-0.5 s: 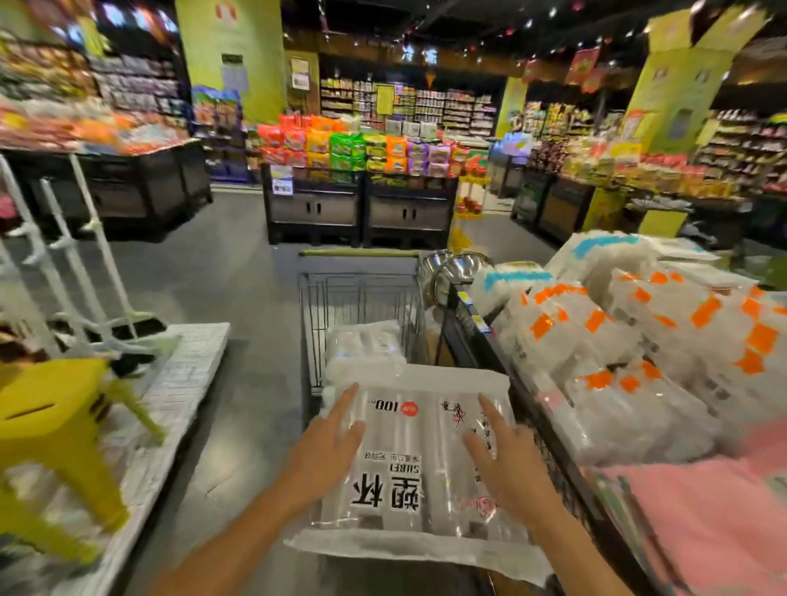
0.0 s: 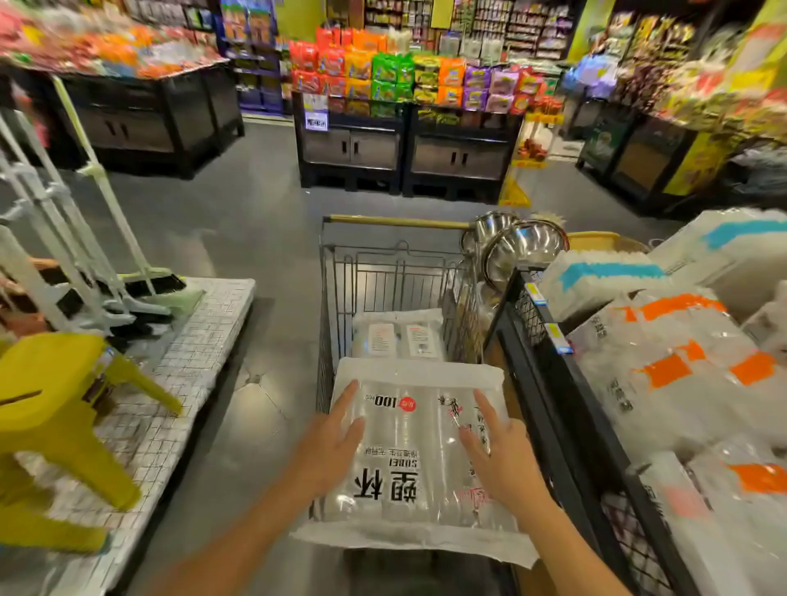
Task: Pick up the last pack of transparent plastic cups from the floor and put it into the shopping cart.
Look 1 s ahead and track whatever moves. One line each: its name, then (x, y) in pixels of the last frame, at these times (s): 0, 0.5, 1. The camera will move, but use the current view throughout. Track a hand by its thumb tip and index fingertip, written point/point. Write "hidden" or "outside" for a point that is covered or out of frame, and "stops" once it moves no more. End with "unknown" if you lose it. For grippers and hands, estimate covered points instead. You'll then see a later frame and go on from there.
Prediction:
pack of transparent plastic cups: (416, 457) (408, 421) (409, 416)
right hand: (461, 422)/(478, 383) (430, 404)/(441, 382) (430, 399)/(440, 380)

